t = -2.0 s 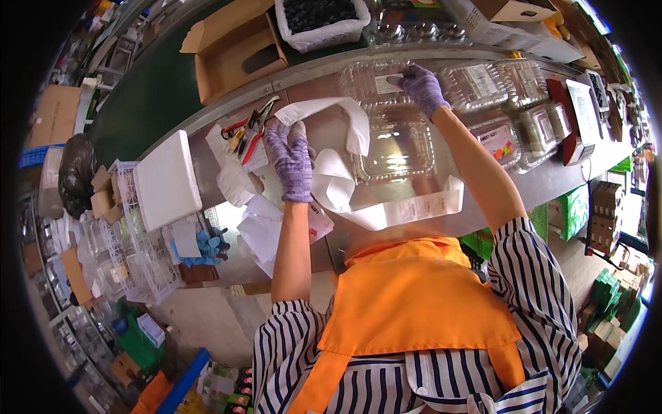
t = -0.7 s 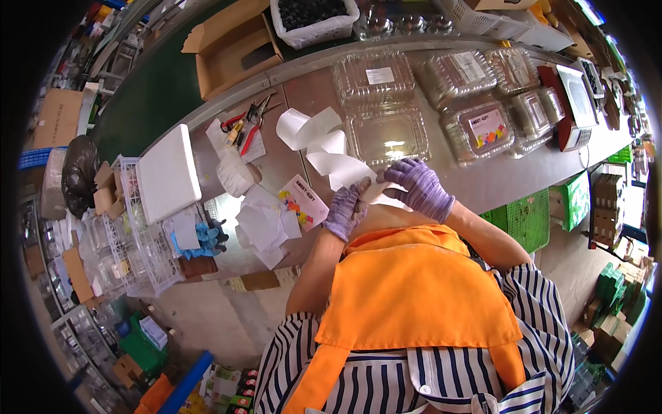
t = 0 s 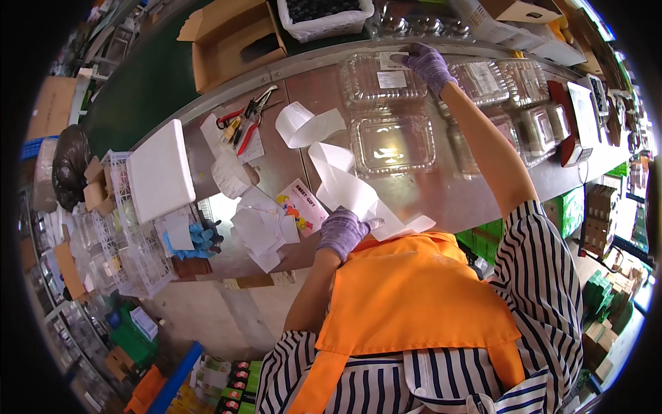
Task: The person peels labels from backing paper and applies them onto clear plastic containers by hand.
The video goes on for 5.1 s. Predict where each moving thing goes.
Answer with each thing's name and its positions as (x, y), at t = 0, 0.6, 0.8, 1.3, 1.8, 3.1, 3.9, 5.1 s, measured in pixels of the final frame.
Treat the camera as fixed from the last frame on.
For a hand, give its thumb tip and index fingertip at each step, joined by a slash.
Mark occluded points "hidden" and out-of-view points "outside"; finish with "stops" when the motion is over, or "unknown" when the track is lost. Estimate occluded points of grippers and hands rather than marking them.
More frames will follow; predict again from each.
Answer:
long white label strip: (354, 195) (310, 198) (311, 200) (347, 183) (334, 186) stops
pink Sweet Gift sticker: (301, 207) (301, 207) (293, 213) (305, 206) (305, 205) (332, 179) (343, 187) (338, 186)
left hand: (379, 224)/(353, 221) (330, 223)/(323, 226) (299, 212)/(286, 204) (290, 194)/(282, 183) (290, 188)/(286, 184) (343, 196)/(351, 195) (348, 201)/(352, 196) (351, 201)/(352, 199)
right hand: (392, 58)/(400, 52) (360, 121)/(352, 97) (344, 228)/(333, 208) (359, 196)/(355, 185) (349, 197)/(342, 189) (360, 195)/(356, 187) (363, 200)/(359, 188) (366, 204)/(368, 193)

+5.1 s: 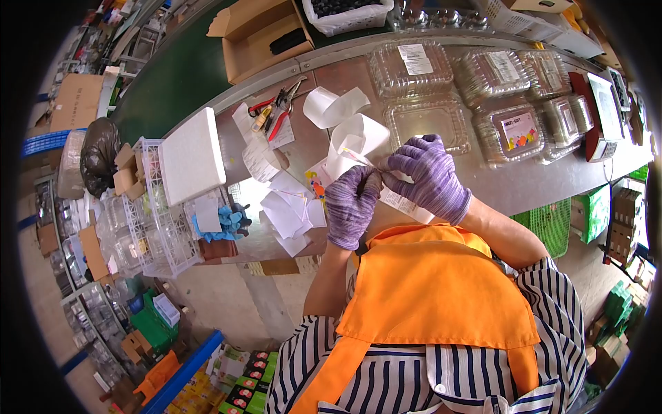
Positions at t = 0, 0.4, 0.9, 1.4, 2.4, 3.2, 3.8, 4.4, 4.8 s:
pink Sweet Gift sticker: (362, 160) (367, 166) (366, 157) (371, 164) (373, 169) (438, 123) (436, 125) stops
white sticker backing sheet: hidden hidden hidden hidden hidden (311, 164) (310, 185) (310, 203) (290, 214)
left hand: (375, 176)/(376, 175) (375, 179)/(377, 179) (378, 180)/(378, 178) (381, 183)/(379, 181) (378, 181)/(379, 183) (287, 163)/(283, 162) (410, 156)/(420, 136) (285, 198)/(288, 175) (263, 200)/(246, 192)
right hand: (389, 178)/(390, 168) (392, 177)/(390, 172) (392, 180)/(392, 169) (391, 180)/(392, 172) (391, 177)/(387, 170) (465, 138)/(465, 131) (466, 140)/(463, 128) (467, 137)/(464, 129) (417, 186)/(417, 180)

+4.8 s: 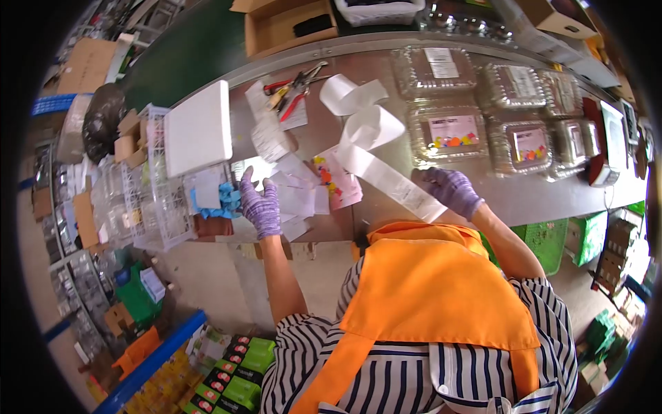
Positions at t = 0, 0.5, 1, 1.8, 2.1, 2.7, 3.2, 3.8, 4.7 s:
long white label strip: (360, 157) (360, 157) (360, 157) (360, 157) (365, 156) (399, 128) (405, 108) (421, 109) (403, 118)
clear plastic clamshell container: (443, 100) (441, 98) (439, 102) (474, 86) (523, 119) (517, 116) stops
small white printed label: (443, 69) (444, 70) (441, 70) (473, 51) (494, 65) (524, 90) stops
small white printed label: (438, 55) (438, 55) (436, 56) (469, 29) (489, 45) (519, 74) stops
pink Sweet Gift sticker: (453, 131) (453, 132) (447, 132) (480, 125) (534, 145) stops
small white printed label: hidden hidden hidden hidden hidden hidden hidden (405, 165) (413, 146)
left hand: (269, 179)/(253, 169) (399, 172)/(397, 157) (408, 164)/(400, 151) (418, 143)/(417, 128) (340, 148)/(334, 138) (361, 158)/(354, 143) (396, 152)/(389, 158) (396, 152)/(392, 160) (387, 161)/(386, 168)
right hand: (427, 184)/(427, 178) (472, 137)/(486, 121) (485, 137)/(488, 132) (516, 132)/(520, 116) (562, 145)/(564, 135) (416, 180)/(413, 154) (419, 176)/(421, 140) (424, 168)/(420, 159) (426, 153)/(418, 147)

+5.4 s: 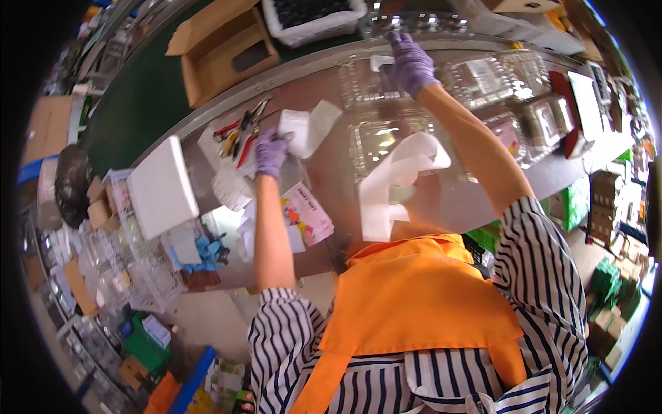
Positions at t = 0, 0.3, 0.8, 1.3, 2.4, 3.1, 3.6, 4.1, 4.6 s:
long white label strip: (391, 171) (391, 171) (391, 171) (391, 171) (330, 178) (323, 175) (306, 221) stops
short white label strip: (308, 128) (330, 140) (342, 166) (268, 146) stops
small white printed label: hidden (334, 138) (387, 141) (396, 78) (384, 90) stops
pink Sweet Gift sticker: (306, 214) (306, 214) (306, 214) (306, 214) (306, 214) (304, 220) (298, 206) (355, 197) (358, 193)
left hand: (294, 133)/(288, 128) (332, 155)/(328, 144) (336, 188)/(328, 171) (345, 198)/(336, 190) (301, 148)/(301, 161) (295, 207)/(275, 185) (281, 194)/(278, 189) (336, 198)/(338, 200) (358, 209)/(357, 203)
right hand: (383, 63)/(389, 35) (339, 143)/(331, 130) (408, 127)/(398, 123) (399, 70)/(403, 68) (359, 194)/(349, 178) (390, 219)/(389, 212) (396, 205)/(399, 191) (367, 193)/(363, 170) (373, 209)/(368, 197)

